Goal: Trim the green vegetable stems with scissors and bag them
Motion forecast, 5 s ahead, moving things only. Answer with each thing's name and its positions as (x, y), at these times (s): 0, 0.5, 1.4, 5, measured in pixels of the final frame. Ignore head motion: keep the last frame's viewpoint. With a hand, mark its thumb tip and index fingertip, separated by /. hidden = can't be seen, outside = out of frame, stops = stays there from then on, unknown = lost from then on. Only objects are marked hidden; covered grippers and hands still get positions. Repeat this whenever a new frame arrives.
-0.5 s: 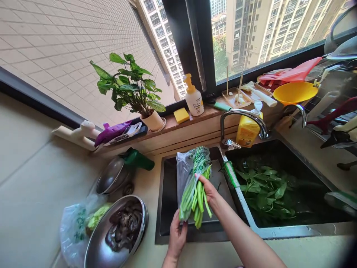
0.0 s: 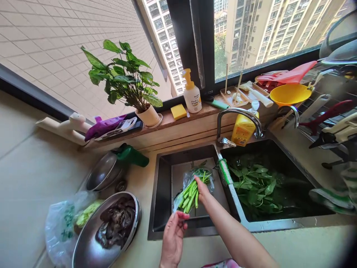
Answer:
large bunch of green stems: (192, 193) (195, 201) (190, 196) (147, 230)
thin plastic bag with green print: (192, 186) (201, 193) (193, 203) (154, 227)
left hand: (180, 215)/(185, 215) (187, 209)/(180, 215) (176, 208)/(172, 209) outside/(114, 266)
right hand: (192, 176)/(191, 180) (196, 190)/(199, 196) (205, 179)/(205, 181) (187, 186)/(189, 183)

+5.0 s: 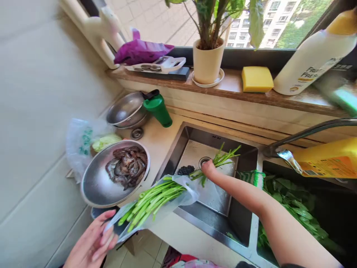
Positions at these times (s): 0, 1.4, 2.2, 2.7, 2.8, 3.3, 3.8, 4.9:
large bunch of green stems: (152, 201) (137, 217) (141, 218) (144, 210) (143, 208) (147, 207) (137, 212) hidden
thin plastic bag with green print: (159, 203) (142, 220) (153, 223) (163, 202) (162, 215) (167, 214) (153, 215) (159, 215)
small bunch of green stems: (216, 162) (186, 181) (87, 243) (91, 227) (94, 227) (93, 224) (81, 226) hidden
left hand: (103, 226)/(113, 217) (103, 222)/(119, 208) (109, 263)/(119, 205) (117, 220)/(116, 208) (115, 219)/(114, 209) (109, 212)/(110, 207) (112, 214)/(112, 211) unknown
right hand: (199, 172)/(202, 170) (155, 205)/(156, 199) (117, 233)/(113, 224) (137, 228)/(138, 205) (169, 204)/(171, 197) (172, 219)/(181, 206) (168, 213)/(170, 197) (180, 217)/(182, 201)

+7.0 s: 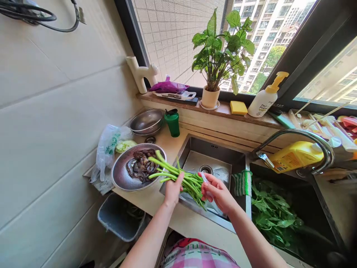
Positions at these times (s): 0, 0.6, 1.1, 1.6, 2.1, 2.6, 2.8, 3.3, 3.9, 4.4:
large bunch of green stems: (183, 179) (195, 182) (205, 185) (195, 186) (198, 184) (199, 183) (202, 191) (197, 195) (198, 186) (196, 188)
thin plastic bag with green print: (201, 190) (201, 194) (206, 196) (199, 193) (205, 190) (205, 185) (209, 192) (202, 196) (203, 192) (200, 196)
single thin green stem: hidden hidden hidden hidden hidden hidden (199, 169) (196, 180) hidden hidden
left hand: (185, 172)/(183, 175) (204, 187)/(201, 183) (198, 188)/(198, 174) (189, 187)/(187, 175) (187, 184)/(186, 183) (206, 205)/(206, 196) (206, 211)/(209, 212) (204, 219)/(208, 218) (190, 180)/(190, 178) (187, 189)/(187, 183)
right hand: (204, 183)/(197, 176) (204, 193)/(206, 188) (213, 189)/(210, 182) (202, 195)/(201, 187) (220, 178)/(220, 176) (207, 200)/(205, 200) (205, 215)/(198, 210) (196, 173)/(197, 173) (205, 187)/(204, 190) (201, 196)/(201, 196)

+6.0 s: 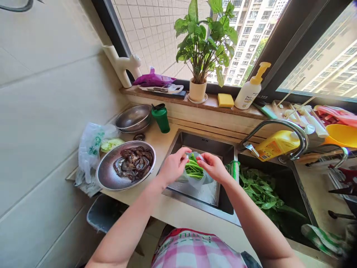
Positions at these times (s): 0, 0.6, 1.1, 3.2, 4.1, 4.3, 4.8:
large bunch of green stems: (194, 167) (194, 178) (171, 199) hidden (247, 176) (247, 185) (231, 201)
thin plastic bag with green print: (195, 173) (194, 180) (174, 190) hidden (251, 171) (250, 180) (231, 195)
clear crumpled plastic bag: hidden hidden hidden (137, 137) (197, 200) (183, 205) (181, 182)
left hand: (188, 161)/(192, 153) (175, 173)/(190, 184) unknown
right hand: (196, 163)/(197, 164) (186, 171)/(189, 174) (191, 226)/(191, 218) unknown

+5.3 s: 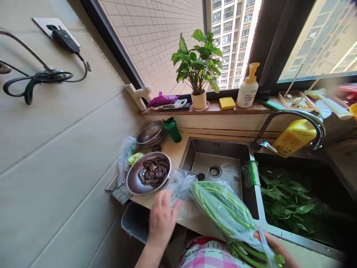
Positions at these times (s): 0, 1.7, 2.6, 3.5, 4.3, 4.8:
large bunch of green stems: (229, 217) (219, 210) (213, 184) (194, 164) (157, 237) outside
thin plastic bag with green print: (226, 211) (216, 204) (212, 177) (195, 160) (157, 230) outside
clear crumpled plastic bag: (182, 190) (179, 187) (196, 174) (182, 157) (178, 210) outside
left hand: (176, 202)/(173, 197) (175, 203)/(176, 188) (227, 194)/(235, 182) (183, 186)/(188, 173) unknown
right hand: (254, 235)/(246, 226) (243, 227)/(235, 216) (211, 203)/(212, 186) (184, 185)/(197, 175) (205, 161)/(203, 161) outside/(173, 263)

